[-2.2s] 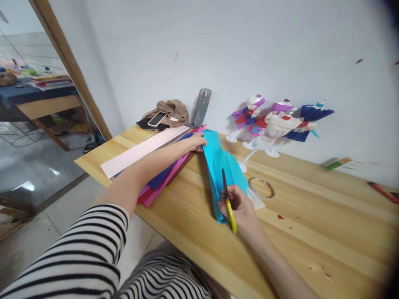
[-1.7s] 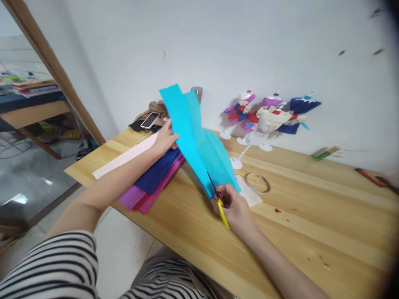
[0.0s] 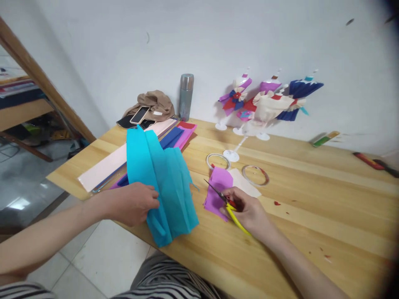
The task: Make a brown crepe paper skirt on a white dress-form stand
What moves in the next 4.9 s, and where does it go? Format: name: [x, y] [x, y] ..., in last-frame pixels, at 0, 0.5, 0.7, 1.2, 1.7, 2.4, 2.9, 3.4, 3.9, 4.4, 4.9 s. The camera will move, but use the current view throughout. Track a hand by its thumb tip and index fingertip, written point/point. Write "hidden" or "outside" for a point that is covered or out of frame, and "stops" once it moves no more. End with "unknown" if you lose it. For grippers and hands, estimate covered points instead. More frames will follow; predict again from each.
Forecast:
turquoise crepe paper sheet: [162, 183] [157, 197] [156, 195] [150, 194] [161, 192] [186, 172] [188, 168] stops
scissors with yellow and red handles: [229, 206] [234, 201] [234, 202] [224, 204] [228, 203] [265, 200] [260, 208] [271, 185] [229, 156] [223, 154] [223, 153]
left hand: [146, 211]/[148, 216] [188, 189]/[190, 186] [187, 186]/[179, 183] [168, 172]/[173, 180] [180, 163]/[179, 165] [190, 141]/[198, 141] [194, 133]/[194, 134] stops
right hand: [218, 206]/[221, 200] [220, 201]/[229, 195] [223, 200]/[226, 196] [220, 203]/[218, 197] [221, 202]/[222, 195] [250, 205]/[240, 188] [248, 214]/[237, 196] [253, 191]/[248, 180] [216, 159]/[217, 148] [210, 158]/[212, 149] [210, 157]/[212, 148]

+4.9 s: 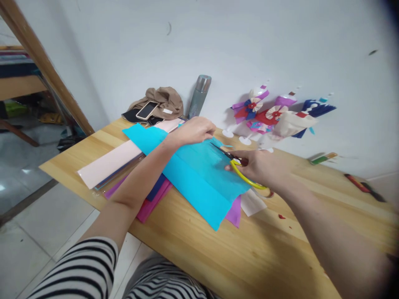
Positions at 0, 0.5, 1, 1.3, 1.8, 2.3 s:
scissors with yellow and red handles: [237, 162] [231, 159] [225, 154] stops
right hand: [225, 164]/[225, 155] [219, 160]/[222, 154] [214, 155]/[220, 152] [213, 155]/[219, 150] stops

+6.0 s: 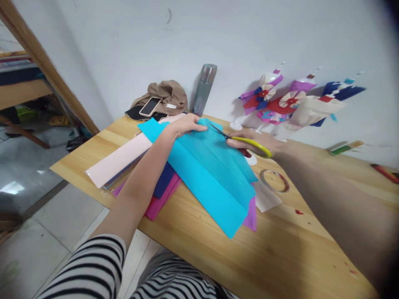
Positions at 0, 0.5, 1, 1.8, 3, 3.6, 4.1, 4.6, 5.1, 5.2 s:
turquoise crepe paper sheet: hidden [207, 170] [206, 170] [206, 171] [207, 173] [208, 174] [208, 175] [202, 172] [196, 175] [194, 172]
scissors with yellow and red handles: [238, 140] [235, 141] [233, 139] [231, 139] [249, 148] [224, 144] [227, 142] [228, 218] [218, 228] [216, 226]
right hand: [224, 143]/[239, 149] [220, 146]/[237, 148] [216, 142]/[233, 147] [213, 144]/[231, 146] [232, 145]/[232, 149] [210, 144]/[216, 140] [212, 139]/[219, 144] [226, 223]/[221, 218] [224, 228]/[217, 219] [222, 228]/[216, 220]

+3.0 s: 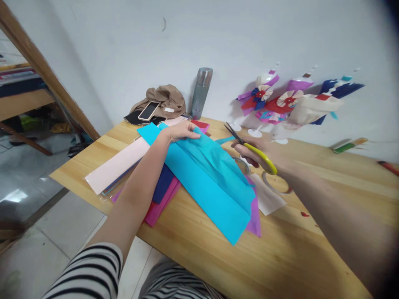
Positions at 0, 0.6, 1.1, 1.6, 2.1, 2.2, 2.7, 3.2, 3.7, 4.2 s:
turquoise crepe paper sheet: [207, 176] [207, 178] [208, 178] [201, 175] [196, 179] [194, 176] [192, 175] [192, 178] stops
scissors with yellow and red handles: [248, 149] [223, 147] [226, 144] [230, 223] [220, 233] [218, 231] [211, 229] [214, 228] stops
thin turquoise paper strip: [224, 140] [224, 140] [224, 140] [224, 140] [224, 140] [224, 140] [224, 140] [224, 140] [216, 155] [219, 140]
left hand: [202, 140]/[197, 139] [205, 139]/[204, 139] [206, 139]/[201, 140] [186, 144]/[185, 143] [190, 148]/[186, 146] [193, 143]/[186, 142] [191, 144]/[184, 143] [188, 156]/[183, 154] stops
right hand: [230, 147]/[231, 150] [209, 146]/[215, 142] [210, 142]/[218, 146] [228, 228]/[223, 223] [227, 234]/[219, 224] [224, 234]/[218, 225] [219, 230]/[209, 225] [236, 165]/[232, 169] [228, 153]/[221, 153] [223, 147]/[218, 148]

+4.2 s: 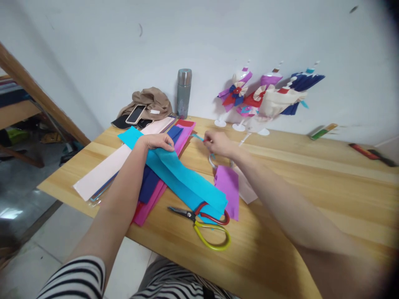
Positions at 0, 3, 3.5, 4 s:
turquoise crepe paper sheet: [178, 176] [192, 172] [187, 166] [186, 163]
left hand: [173, 154]/[170, 153] [175, 129]/[166, 133] [177, 123]/[171, 127] [171, 120]/[167, 123]

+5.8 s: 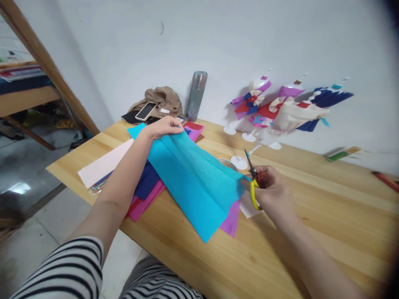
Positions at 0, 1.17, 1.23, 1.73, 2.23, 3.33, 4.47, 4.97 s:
turquoise crepe paper sheet: [195, 179] [191, 185] [192, 184] [206, 186] [159, 122] [149, 152] hidden [141, 157]
scissors with yellow and red handles: [255, 181] hidden hidden [262, 179] hidden [213, 200] [216, 208] [216, 208]
brown crepe paper: hidden [200, 139] [200, 139] [200, 139] [200, 139] hidden [180, 164] [213, 152]
left hand: [187, 132]/[182, 134] [189, 160]/[191, 160] [189, 162]/[191, 163] [186, 158]/[188, 158] [155, 110]/[161, 112] [175, 154]/[175, 150] unknown

